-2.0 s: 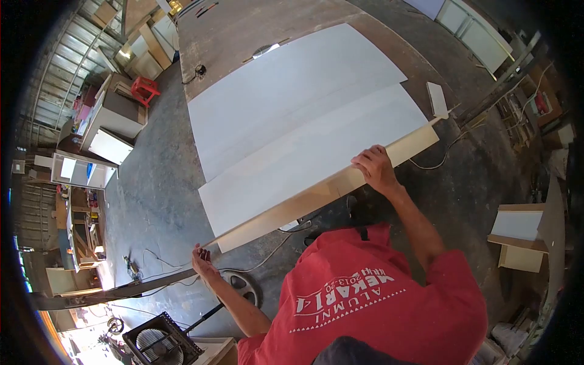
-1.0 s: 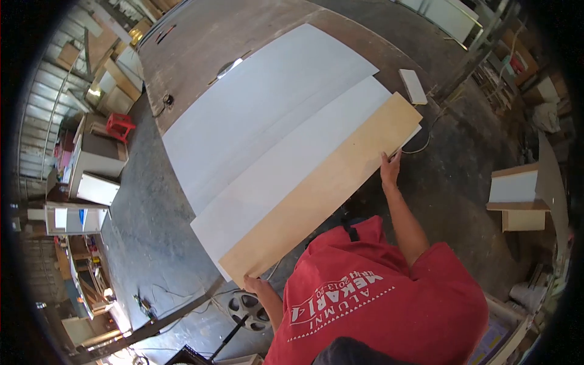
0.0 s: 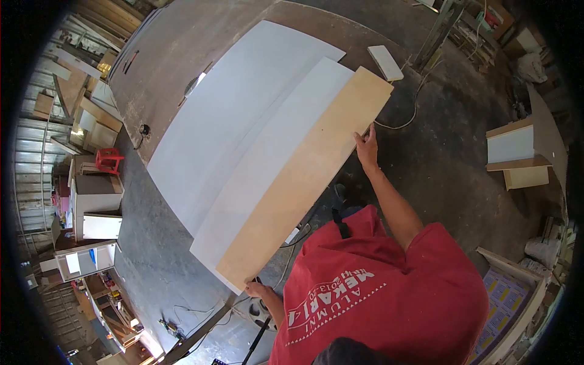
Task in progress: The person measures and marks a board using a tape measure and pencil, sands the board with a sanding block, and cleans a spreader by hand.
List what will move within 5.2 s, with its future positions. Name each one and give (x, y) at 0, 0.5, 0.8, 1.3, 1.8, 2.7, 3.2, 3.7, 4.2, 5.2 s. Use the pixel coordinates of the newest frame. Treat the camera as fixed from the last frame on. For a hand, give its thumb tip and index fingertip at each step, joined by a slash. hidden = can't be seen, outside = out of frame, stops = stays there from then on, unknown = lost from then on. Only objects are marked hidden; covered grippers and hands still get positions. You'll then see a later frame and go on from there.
long plywood board: (299, 179) (296, 177) (295, 176) (297, 192) (293, 194) (294, 195) (294, 194) (304, 180) (300, 185) (291, 199)
left hand: (243, 280)/(246, 279) (244, 281)/(249, 279) (245, 281)/(248, 280) (245, 280)/(242, 280) (240, 284)/(230, 292) (238, 289)/(232, 289) (237, 290)/(232, 292) (237, 291)/(229, 292) (227, 282)/(225, 279) (239, 286)/(236, 291)
right hand: (355, 134)/(373, 124) (354, 132)/(372, 122) (352, 131)/(370, 121) (355, 136)/(366, 126) (378, 106)/(392, 89) (376, 101)/(385, 91) (376, 100)/(385, 91) (376, 101)/(387, 92) (382, 101)/(386, 93) (387, 100)/(391, 96)

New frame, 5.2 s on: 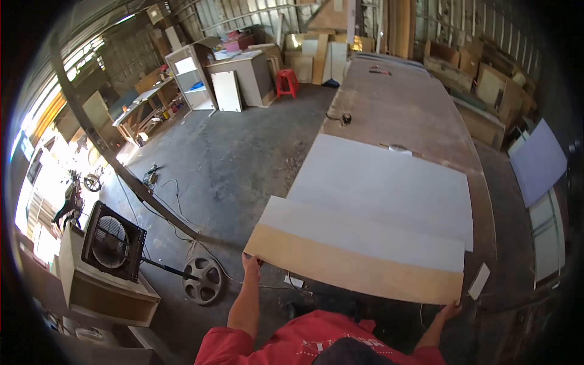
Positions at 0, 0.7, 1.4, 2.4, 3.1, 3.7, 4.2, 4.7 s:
long plywood board: (351, 272) (321, 261) stops
left hand: (256, 253)/(245, 250) (256, 298)/(251, 294) (251, 362)/(248, 359) (184, 231)/(188, 235) (165, 165)/(166, 165) (171, 152)/(171, 155) (151, 127)/(151, 129) (151, 132)/(152, 134)
right hand: (455, 300)/(458, 301) (355, 320)/(355, 317) (276, 331)/(281, 326) (219, 198)/(223, 199) (200, 155)/(203, 157) (193, 101)/(194, 101) (179, 121)/(180, 121) (166, 102)/(167, 103)

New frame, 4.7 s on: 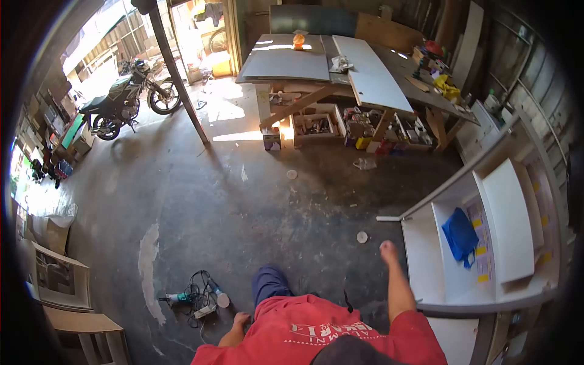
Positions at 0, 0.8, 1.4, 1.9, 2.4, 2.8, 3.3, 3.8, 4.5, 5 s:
plastic bottle of amber glue: (298, 41) (298, 41) (298, 41) (292, 40) (251, 93) (239, 180) (311, 286) (316, 316) outside outside
flat brown glue spreader: (299, 33) (299, 33) (299, 33) (292, 32) (240, 69) (207, 174) (271, 274) (317, 328) outside outside
left hand: (252, 315)/(251, 315) (239, 134)/(238, 134) (275, 147)/(273, 152) (280, 142)/(276, 150) (253, 91)/(232, 98) (237, 163)/(221, 180) (275, 291)/(280, 306) (298, 327)/(308, 330) outside outside
right hand: (381, 245)/(381, 246) (287, 93)/(286, 92) (302, 45)/(313, 43) (291, 36)/(295, 35) (258, 79)/(241, 81) (253, 160)/(248, 165) (231, 250)/(234, 245) (198, 344)/(197, 344) outside unknown

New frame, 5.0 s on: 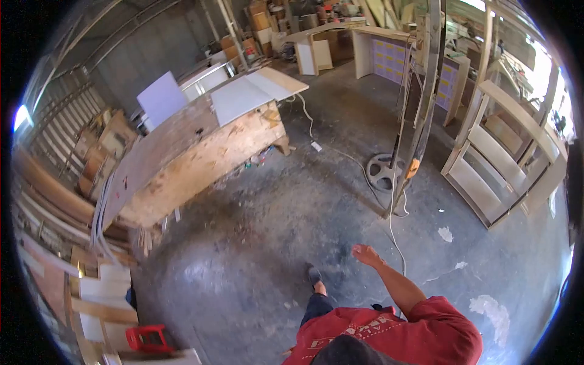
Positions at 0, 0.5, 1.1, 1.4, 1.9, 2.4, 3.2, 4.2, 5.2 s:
plastic bottle of amber glue: (283, 312) (261, 218) (308, 109) (320, 82) (324, 62) (310, 49) (276, 50) (249, 66) (250, 65)
flat brown glue spreader: (277, 294) (257, 201) (312, 100) (326, 74) (331, 57) (310, 48) (282, 49) (257, 60) (256, 53)
left hand: (306, 332)/(297, 327) (264, 214)/(258, 209) (312, 104)/(310, 107) (324, 75)/(323, 78) (326, 56)/(327, 61) (307, 44)/(311, 49) (273, 47)/(274, 54) (253, 66)/(245, 67) (262, 51)/(260, 53)
right hand: (353, 252)/(354, 250) (370, 268)/(373, 274) (336, 95)/(338, 96) (329, 68)/(330, 67) (338, 49)/(335, 54) (312, 46)/(310, 47) (282, 46)/(283, 48) (256, 56)/(256, 59) (263, 48)/(262, 47)

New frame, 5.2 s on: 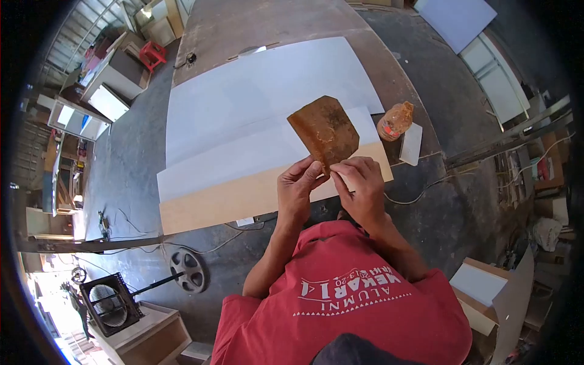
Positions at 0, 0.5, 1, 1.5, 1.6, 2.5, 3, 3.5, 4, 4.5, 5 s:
flat brown glue spreader: (324, 131) (290, 141) (260, 138) (229, 143) (217, 142) (182, 155) (195, 147) (192, 158) (212, 198) (228, 213) (224, 217)
left hand: (316, 164)/(320, 156) (288, 181)/(287, 171) (262, 174)/(260, 165) (220, 169)/(224, 161) (206, 167)/(211, 157) (199, 191)/(195, 182) (201, 187)/(195, 179) (188, 192)/(190, 184) (197, 200)/(191, 186) (196, 220)/(198, 220) (191, 216)/(197, 214)
right hand: (336, 175)/(338, 166) (298, 185)/(301, 180) (270, 175)/(276, 169) (251, 171)/(254, 171) (241, 189)/(244, 187) (205, 187)/(201, 181) (210, 183)/(213, 180) (211, 156)/(213, 136) (230, 208)/(217, 205) (236, 205)/(231, 193) (234, 202)/(228, 191)

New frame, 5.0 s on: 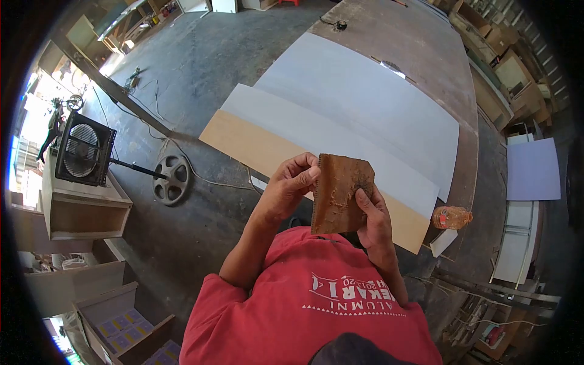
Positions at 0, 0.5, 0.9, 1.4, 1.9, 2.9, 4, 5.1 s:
flat brown glue spreader: (341, 193) (349, 195) (333, 202) (339, 208) (334, 211) (324, 203) (326, 218) (324, 223)
left hand: (315, 166)/(317, 168) (243, 154)/(246, 154) (302, 185)/(304, 166) (309, 193)/(316, 163) (309, 187)/(312, 170) (233, 247)/(232, 242) (293, 201)/(291, 199) (292, 176)/(294, 185)
right hand: (361, 189)/(353, 173) (369, 194)/(362, 176) (353, 201)/(347, 183) unknown

